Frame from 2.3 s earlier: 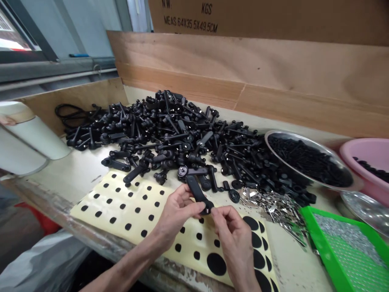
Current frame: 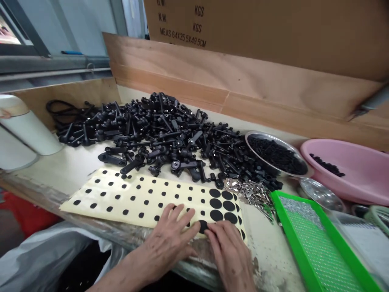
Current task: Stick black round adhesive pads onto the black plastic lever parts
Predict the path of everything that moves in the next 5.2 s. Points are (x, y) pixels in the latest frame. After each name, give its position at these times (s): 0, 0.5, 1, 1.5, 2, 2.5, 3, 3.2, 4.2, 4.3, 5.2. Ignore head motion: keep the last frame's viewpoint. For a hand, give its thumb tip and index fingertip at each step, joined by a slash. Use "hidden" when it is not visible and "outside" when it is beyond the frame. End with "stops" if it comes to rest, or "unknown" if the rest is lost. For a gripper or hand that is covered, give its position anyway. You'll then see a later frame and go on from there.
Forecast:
black plastic lever: (156, 167) (156, 167) (156, 167) (156, 167) (156, 167) (156, 171) (183, 182) (195, 194) (191, 187) stops
black round adhesive pad: (203, 226) (201, 225) (201, 223) (200, 211) (197, 205) (198, 192) (200, 181) (195, 188) (199, 194) (202, 194) (194, 196)
left hand: (198, 252)/(203, 228) (199, 255)/(203, 227) (191, 234)/(198, 228) (196, 217)/(194, 221) (192, 203)/(195, 210) (159, 174)/(162, 170) (176, 189)/(178, 180) (190, 192)/(197, 194) (192, 188)/(195, 185) (192, 187)/(194, 186) (191, 186)/(194, 188)
right hand: (212, 235)/(209, 229) (211, 229)/(209, 229) (212, 230)/(212, 242) (214, 212)/(210, 206) (204, 212)/(204, 222) unknown

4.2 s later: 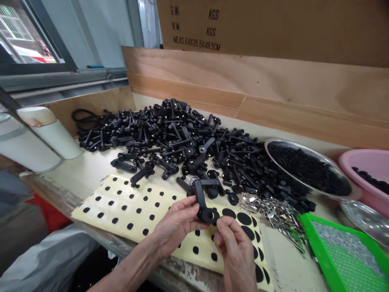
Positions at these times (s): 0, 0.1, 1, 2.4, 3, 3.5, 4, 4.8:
black plastic lever: (201, 202) (199, 202) (199, 204) (197, 204) (195, 206) (188, 214) hidden hidden
black round adhesive pad: (210, 216) (214, 215) (204, 218) (204, 217) (202, 220) (195, 229) hidden hidden
left hand: (202, 205)/(206, 200) (201, 203)/(205, 201) (201, 202)/(205, 204) (203, 209)/(203, 205) (201, 210)/(200, 208) (197, 221)/(194, 213) (159, 253)/(166, 238) (236, 245)/(232, 223)
right hand: (221, 218)/(219, 233) (224, 219)/(222, 232) (213, 220)/(213, 233) (211, 219)/(212, 231) (218, 219)/(213, 210) (204, 229)/(199, 233) (234, 240)/(230, 234) (238, 222)/(236, 223)

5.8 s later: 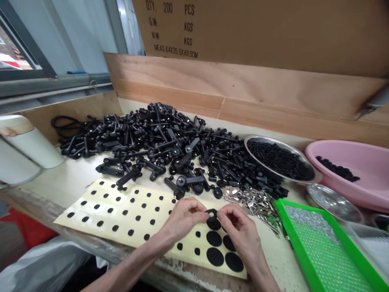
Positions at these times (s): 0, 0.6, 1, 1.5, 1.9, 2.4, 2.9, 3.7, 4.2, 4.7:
black plastic lever: (174, 189) (177, 189) (212, 204) (194, 196) (195, 197) (199, 198) (198, 200) (199, 201) stops
black round adhesive pad: (211, 214) (223, 197) (223, 200) (222, 205) (208, 211) (206, 210) (205, 211) (206, 213) stops
left hand: (210, 214)/(209, 218) (179, 196)/(182, 186) (206, 215)/(206, 202) (196, 193)/(199, 204) (198, 194)/(199, 203) (200, 194)/(200, 203) (199, 195)/(199, 204) (202, 197)/(203, 202) (206, 202)/(204, 200) (207, 207)/(205, 201)
right hand: (220, 212)/(222, 220) (234, 208)/(234, 206) (216, 215)/(224, 191) (227, 206)/(229, 210) (216, 207)/(217, 219) (214, 208)/(215, 219) stops

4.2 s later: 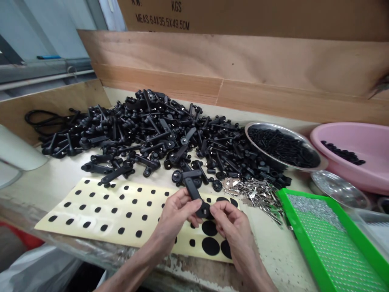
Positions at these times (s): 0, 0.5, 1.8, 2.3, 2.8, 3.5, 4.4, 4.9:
black round adhesive pad: (209, 219) (209, 219) (209, 219) hidden hidden (222, 219) (212, 231) (216, 227)
right hand: (212, 205)/(213, 216) (212, 206)/(213, 217) (219, 216)/(216, 212) unknown

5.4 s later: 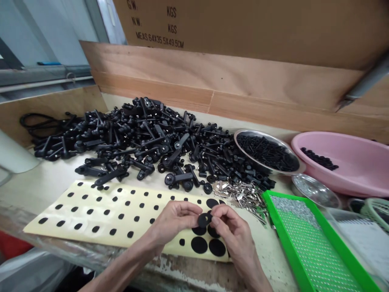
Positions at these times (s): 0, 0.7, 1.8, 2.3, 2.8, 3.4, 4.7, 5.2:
black plastic lever: (179, 178) (179, 178) (179, 178) (179, 178) (179, 178) (179, 178) (184, 191) (186, 193)
black round adhesive pad: (204, 220) (217, 215) (220, 208) (193, 217) (185, 206) (196, 205) (203, 201) (193, 203)
left hand: (207, 224)/(206, 215) (192, 209)/(194, 213) (158, 226)/(163, 238) (185, 216)/(185, 218) (179, 203)/(179, 210) (188, 201)/(190, 207) (185, 190)/(190, 195) (185, 190)/(188, 196)
right hand: (212, 217)/(214, 222) (228, 214)/(230, 219) (230, 212)/(231, 217) (200, 213)/(204, 221) (197, 204)/(197, 208) (203, 204)/(206, 214) (213, 201)/(212, 211) (202, 203)/(203, 215)

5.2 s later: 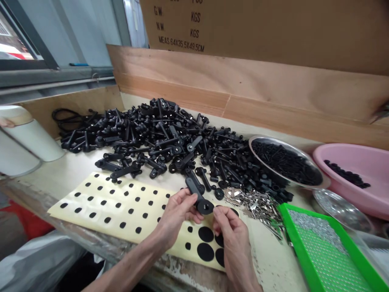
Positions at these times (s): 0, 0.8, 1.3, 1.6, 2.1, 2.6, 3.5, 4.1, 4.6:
black plastic lever: (198, 196) (198, 196) (198, 196) (198, 196) (198, 196) (199, 196) (200, 196) (158, 216) hidden
black round adhesive pad: (206, 207) (205, 206) (205, 206) (206, 206) (206, 206) (208, 206) (207, 209) (154, 238) hidden
left hand: (199, 193)/(201, 199) (199, 194)/(203, 199) (199, 194)/(203, 198) (199, 193)/(203, 199) (204, 198)/(204, 196) (207, 205)/(206, 196) (205, 202)/(204, 196) (165, 219)/(164, 215) (166, 250)/(177, 234)
right hand: (215, 208)/(215, 221) (214, 207)/(214, 220) (215, 206)/(214, 219) (215, 206)/(214, 219) (216, 207)/(214, 217) (216, 206)/(215, 217) (224, 202)/(211, 206) (202, 227)/(200, 216) (214, 236)/(212, 236)

